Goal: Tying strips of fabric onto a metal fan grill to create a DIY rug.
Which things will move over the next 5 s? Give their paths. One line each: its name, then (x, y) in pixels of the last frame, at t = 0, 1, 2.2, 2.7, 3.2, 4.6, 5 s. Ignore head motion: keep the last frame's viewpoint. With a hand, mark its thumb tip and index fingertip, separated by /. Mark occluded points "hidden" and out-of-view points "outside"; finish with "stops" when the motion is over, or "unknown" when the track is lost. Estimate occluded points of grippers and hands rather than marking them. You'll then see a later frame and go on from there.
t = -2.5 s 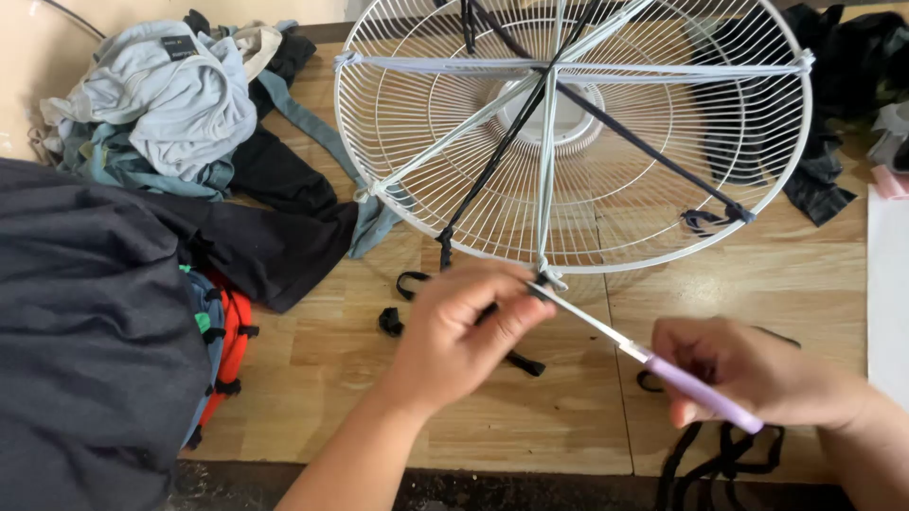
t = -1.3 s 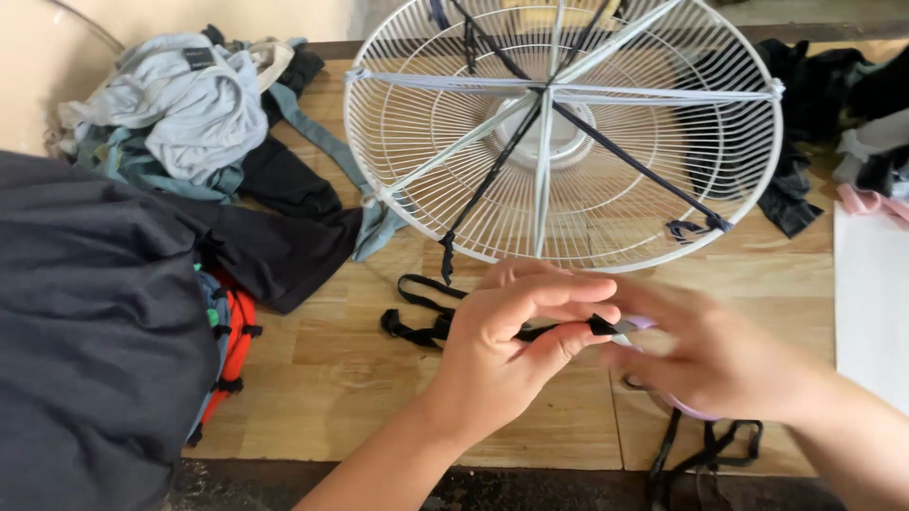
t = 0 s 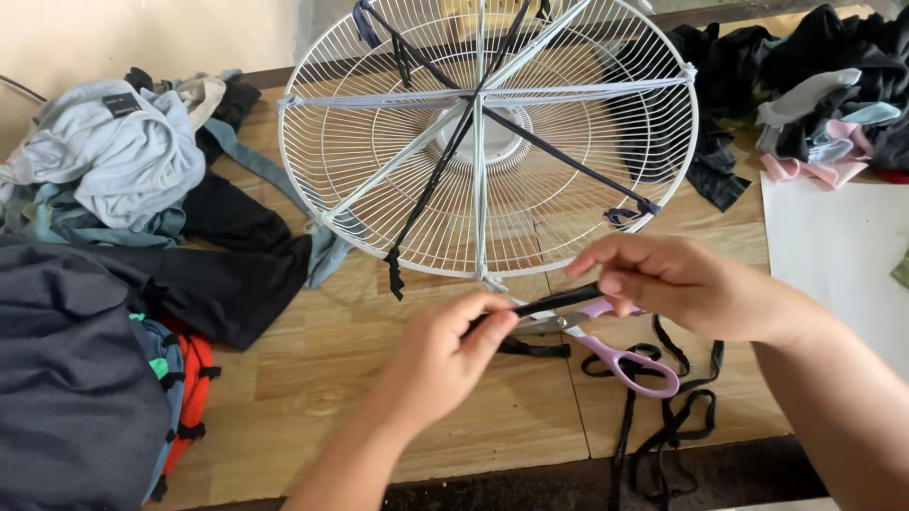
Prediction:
black fabric strip: (547, 302) (506, 299) (544, 317) (511, 337) (507, 338) (504, 298) (490, 346)
left hand: (516, 325)/(516, 321) (448, 295)/(443, 286) (539, 320)/(558, 314) (509, 296)/(518, 302) (502, 302)/(509, 306) (516, 308)/(530, 317) (508, 319)/(512, 338)
right hand: (611, 297)/(578, 283) (575, 318)/(557, 328) (588, 271)/(577, 254) (610, 253)/(581, 237) (505, 286)/(492, 273) (533, 299)/(499, 278) (512, 333)/(511, 312)

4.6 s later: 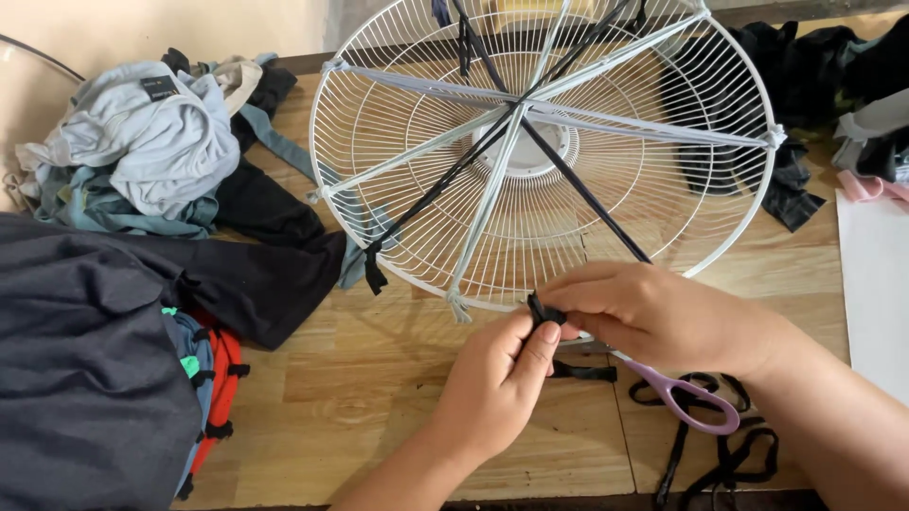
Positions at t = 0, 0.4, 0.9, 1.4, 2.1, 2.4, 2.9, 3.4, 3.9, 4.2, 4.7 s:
white metal fan grill: (531, 142) (530, 148) (523, 146) (521, 148) (539, 153) (564, 151) (556, 139) (511, 153) (518, 184) (515, 175) (518, 168)
black fabric strip: (543, 315) (525, 367) (537, 327) (526, 329) (506, 348) (557, 251) (509, 127) (504, 104) (526, 162) (517, 162) (506, 161)
left hand: (556, 327)/(569, 336) (545, 337)/(547, 356) (542, 341)/(535, 327) (552, 332)/(548, 329) (450, 367)/(445, 388) (422, 266)/(422, 286) (386, 144)/(406, 173) (459, 141)/(489, 153) (561, 244)/(585, 255) (553, 245)/(575, 248) (519, 253)/(504, 215)
right hand: (576, 319)/(538, 294) (552, 355)/(552, 333) (558, 317)/(550, 302) (574, 326)/(567, 306) (629, 349)/(591, 308) (724, 314)/(710, 299) (684, 216)/(676, 242) (659, 292)/(616, 287) (595, 339)/(577, 307) (582, 289)/(564, 266) (631, 230)/(616, 241)

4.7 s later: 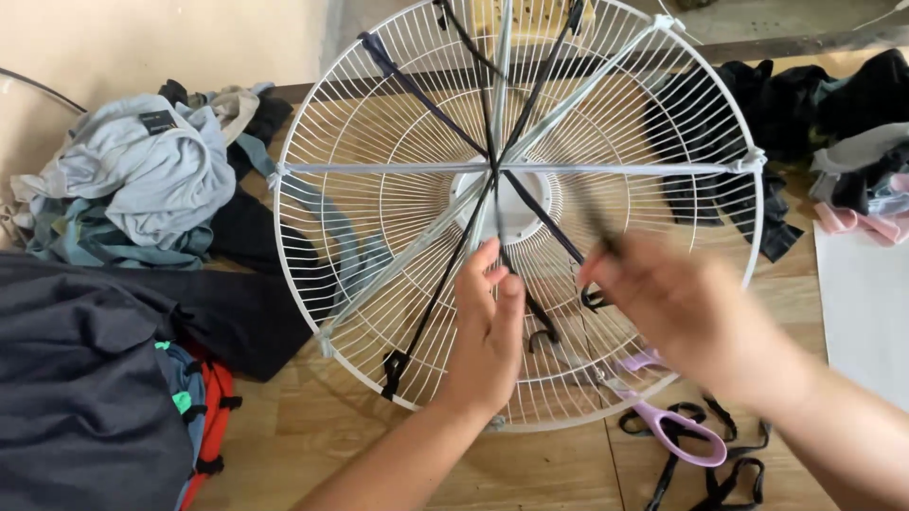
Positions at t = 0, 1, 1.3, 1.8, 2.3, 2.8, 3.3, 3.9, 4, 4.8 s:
white metal fan grill: (506, 203) (495, 206) (509, 207) (509, 204) (505, 205) (506, 212) (525, 215) (519, 213) (512, 222) (512, 232)
black fabric strip: (496, 192) (487, 191) (493, 199) (492, 209) (482, 207) (475, 193) (484, 176) (511, 210) (494, 216) (509, 235)
left hand: (508, 284)/(494, 242) (527, 314)/(543, 353) (543, 291)/(530, 319) (530, 289)/(575, 332) (529, 286)/(572, 291) (504, 278)/(535, 281) (518, 193)/(537, 208) (542, 322)/(544, 339) (531, 316)/(532, 332) (535, 402)/(523, 384)
right hand: (618, 259)/(604, 268) (491, 256)/(482, 225) (564, 208)/(546, 204) (621, 355)/(603, 374) (526, 138)/(537, 160) (492, 168)/(494, 179) (448, 149)/(510, 199) (541, 238)/(521, 223) (529, 309)/(493, 261) (567, 409)/(560, 381)

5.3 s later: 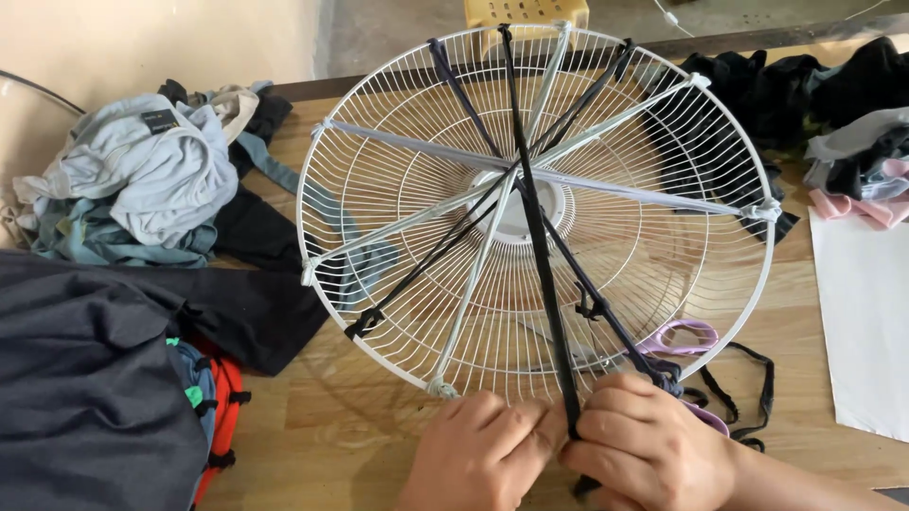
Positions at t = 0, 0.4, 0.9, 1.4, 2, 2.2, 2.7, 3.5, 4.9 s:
white metal fan grill: (525, 210) (524, 201) (528, 196) (520, 195) (523, 190) (517, 193) (520, 187) (520, 188) (525, 200)
left hand: (541, 444)/(555, 407) (558, 433)/(579, 399) (554, 420)/(573, 398) (556, 434)/(578, 405) (566, 433)/(585, 404) (568, 430)/(582, 406) (564, 426)/(582, 401) (556, 423)/(580, 383) (522, 151)/(513, 165)
right hand: (587, 496)/(574, 450) (640, 452)/(604, 431) (548, 262)/(529, 239) (547, 231)/(524, 200) (554, 241)/(535, 226) (591, 347)/(552, 314) (545, 254)/(545, 233) (590, 454)/(612, 444) (563, 420)/(553, 434)

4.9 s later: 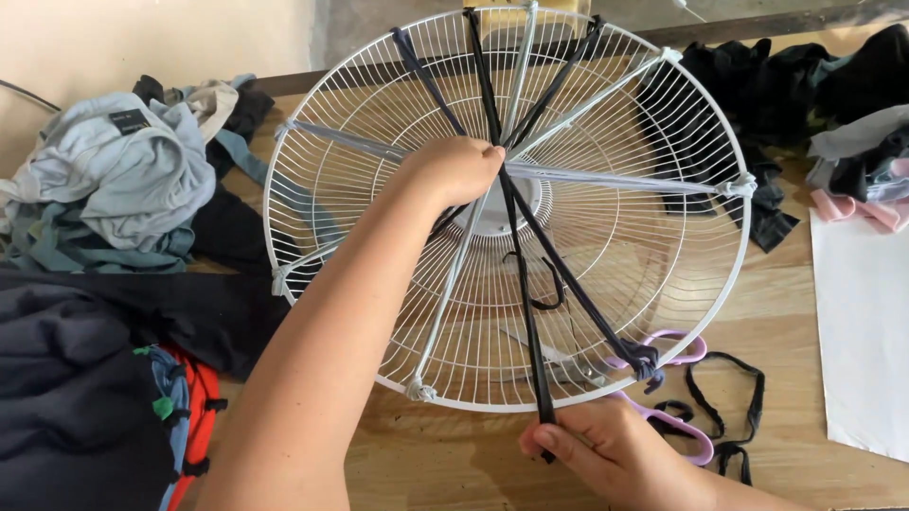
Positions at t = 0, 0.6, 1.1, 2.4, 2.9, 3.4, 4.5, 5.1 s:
black fabric strip: (514, 234) (511, 216) (503, 231) (496, 221) (499, 225) (499, 225) (527, 208) (511, 212)
left hand: (500, 150)/(493, 164) (509, 276)/(520, 277) (503, 421)/(541, 388) (520, 408)/(534, 378) (516, 425)/(538, 392) (515, 417)/(542, 382) (500, 384)/(502, 367) (488, 370)/(487, 357)
right hand: (542, 435)/(533, 448) (537, 439)/(518, 444) (523, 434)/(528, 449) (568, 376)/(543, 355) (536, 391)/(523, 389) (535, 387)/(512, 372) (499, 354)/(496, 346) (512, 358)/(516, 343)

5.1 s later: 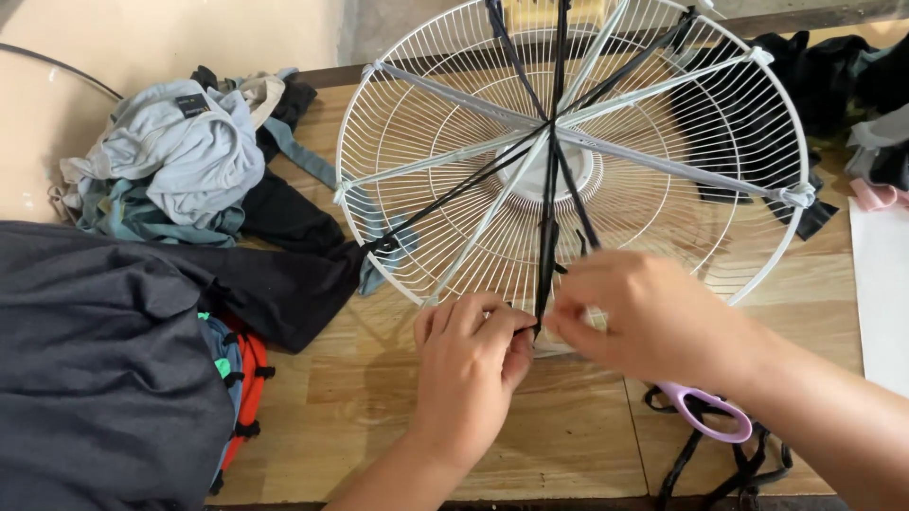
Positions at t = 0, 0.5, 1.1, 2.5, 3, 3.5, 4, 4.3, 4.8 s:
white metal fan grill: (555, 170) (556, 160) (552, 149) (544, 159) (551, 166) (553, 165) (545, 164) (548, 175) (569, 155)
black fabric strip: (550, 185) (548, 178) (537, 175) (541, 182) (551, 185) (543, 195) (539, 182) (541, 191) (532, 155)
left hand: (524, 337)/(525, 322) (524, 330)/(501, 313) (516, 328)/(489, 316) (532, 331)/(495, 324) (537, 340)/(564, 302) (552, 290)/(566, 262) (590, 338)/(558, 330) (580, 385)/(575, 339) (493, 290)/(515, 289)
right hand: (550, 323)/(553, 310) (548, 336)/(550, 324) (546, 343)/(551, 331) (554, 341)/(556, 317) (564, 382)/(583, 374) (557, 400)/(562, 390) (564, 388)/(563, 385) (576, 436)/(579, 426) (569, 401)/(558, 386)

